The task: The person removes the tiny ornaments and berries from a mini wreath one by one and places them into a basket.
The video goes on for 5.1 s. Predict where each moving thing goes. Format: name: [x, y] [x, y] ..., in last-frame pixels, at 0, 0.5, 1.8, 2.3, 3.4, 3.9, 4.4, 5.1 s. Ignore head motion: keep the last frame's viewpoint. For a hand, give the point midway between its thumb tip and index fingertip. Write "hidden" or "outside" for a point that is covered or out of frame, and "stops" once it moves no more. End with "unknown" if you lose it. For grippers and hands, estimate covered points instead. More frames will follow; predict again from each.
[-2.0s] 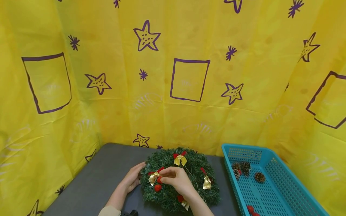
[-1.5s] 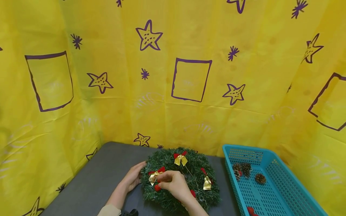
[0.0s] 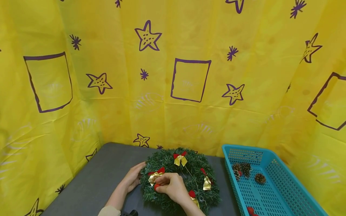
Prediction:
small red ball ornament: [156, 187] [159, 181] [185, 161] [200, 155] [241, 153] [252, 156] [257, 158] [260, 161]
right hand: [152, 188] [155, 181] [183, 161] [198, 154] [241, 151] [251, 154] [256, 156] [260, 158]

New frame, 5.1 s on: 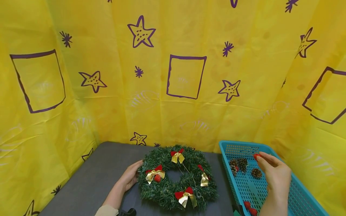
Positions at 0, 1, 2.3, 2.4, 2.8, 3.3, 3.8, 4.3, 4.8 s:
small red ball ornament: [256, 157] [236, 181] stops
right hand: [256, 154] [256, 153] [208, 149] [203, 150] [183, 153] [164, 161] [157, 169] [155, 174] [153, 179]

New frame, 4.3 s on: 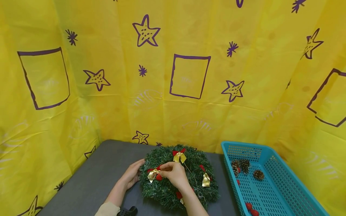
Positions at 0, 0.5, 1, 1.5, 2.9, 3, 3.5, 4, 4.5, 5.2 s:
small red ball ornament: [159, 177] [158, 177] [158, 177] [159, 176] [166, 167] [167, 166] [177, 161] [189, 155] [202, 153] [217, 151]
right hand: [156, 173] [155, 178] [154, 179] [155, 179] [163, 169] [164, 168] [175, 161] [187, 155] [200, 152] [215, 150]

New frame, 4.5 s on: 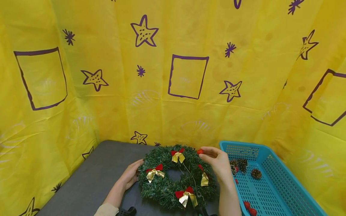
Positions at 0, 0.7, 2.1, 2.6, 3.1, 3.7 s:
small red ball ornament: [200, 152] [215, 151] [246, 159] [254, 162] [253, 166] hidden
right hand: [199, 152] [213, 150] [244, 158] [251, 161] [255, 162] [254, 162]

